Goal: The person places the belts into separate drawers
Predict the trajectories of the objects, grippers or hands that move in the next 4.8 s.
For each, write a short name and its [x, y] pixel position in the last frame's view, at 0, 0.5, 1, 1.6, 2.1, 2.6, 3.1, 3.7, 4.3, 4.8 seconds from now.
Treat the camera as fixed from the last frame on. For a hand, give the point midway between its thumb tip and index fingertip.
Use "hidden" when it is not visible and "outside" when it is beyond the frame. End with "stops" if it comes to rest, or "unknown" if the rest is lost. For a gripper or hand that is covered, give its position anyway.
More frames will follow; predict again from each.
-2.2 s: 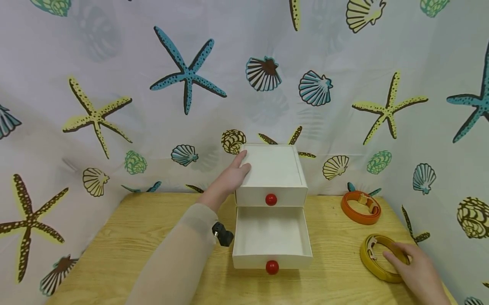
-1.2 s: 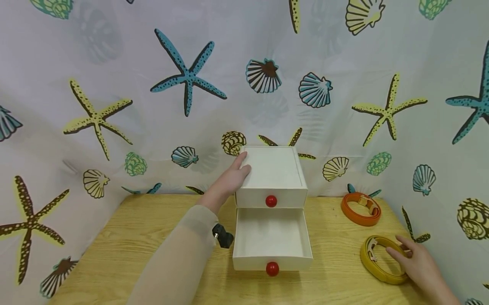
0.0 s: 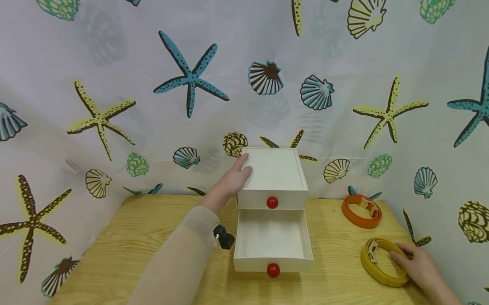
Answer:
coiled yellow belt: [385, 262] [385, 262] [384, 263] [376, 255] [361, 247] [347, 244] [326, 242] [300, 239] [287, 236] [281, 235]
right hand: [363, 238] [364, 237] [365, 237] [356, 229] [342, 221] [329, 217] [309, 214] [288, 212] [278, 211] [274, 210]

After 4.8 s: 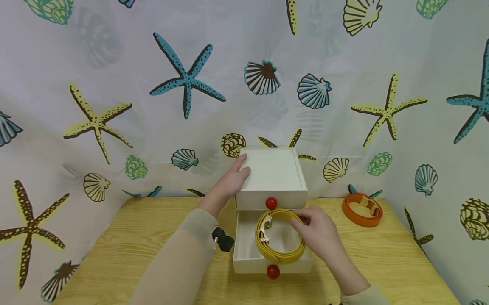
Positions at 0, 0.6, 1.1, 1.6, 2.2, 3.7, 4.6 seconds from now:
right hand: [273, 210] [269, 209] [269, 208] [267, 210] [266, 211] [272, 216] [269, 239]

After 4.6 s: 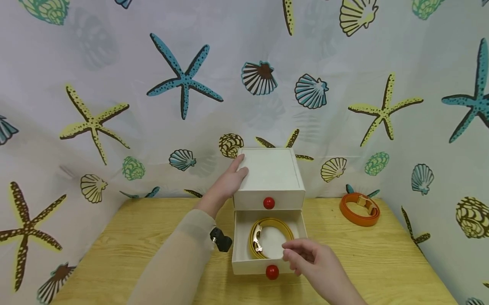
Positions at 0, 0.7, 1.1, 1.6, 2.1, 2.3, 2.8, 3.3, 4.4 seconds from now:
white drawer with red knob: [271, 245] [271, 245] [271, 245] [271, 245] [271, 245] [271, 245] [271, 245] [270, 243] [269, 232]
right hand: [267, 239] [262, 255] [260, 262] [261, 265] [259, 268] [258, 267] [257, 265] [255, 263] [253, 241]

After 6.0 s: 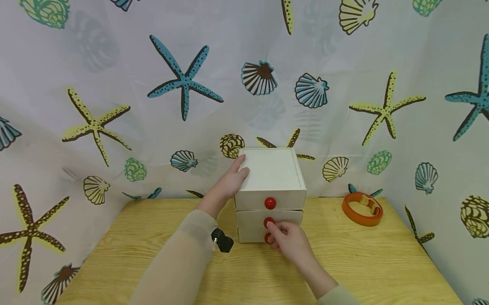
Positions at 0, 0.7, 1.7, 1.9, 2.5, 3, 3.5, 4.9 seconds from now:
right hand: [253, 221] [252, 220] [253, 222] [253, 225] [257, 232] [257, 233] [254, 233] [252, 235]

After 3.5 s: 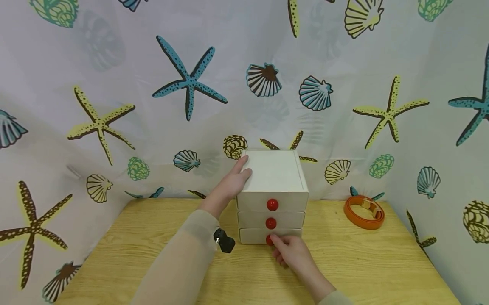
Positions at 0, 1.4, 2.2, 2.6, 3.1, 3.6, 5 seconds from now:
white drawer with red knob: [270, 237] [270, 238] [271, 241] [271, 244] [272, 247] [273, 250] [272, 257]
right hand: [256, 234] [254, 236] [255, 243] [255, 248] [255, 253] [256, 258] [255, 272]

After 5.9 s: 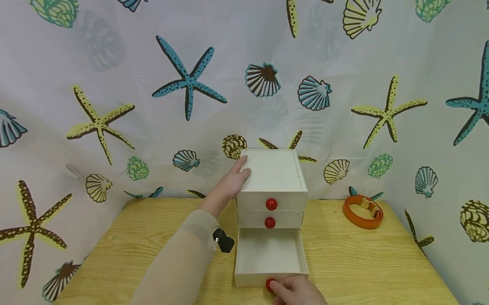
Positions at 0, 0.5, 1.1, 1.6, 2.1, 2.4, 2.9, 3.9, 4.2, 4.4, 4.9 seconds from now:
right hand: [255, 276] [256, 277] [260, 278] [268, 271] [281, 248] [295, 233] [311, 221] [337, 212] [342, 207] [344, 205] [350, 199]

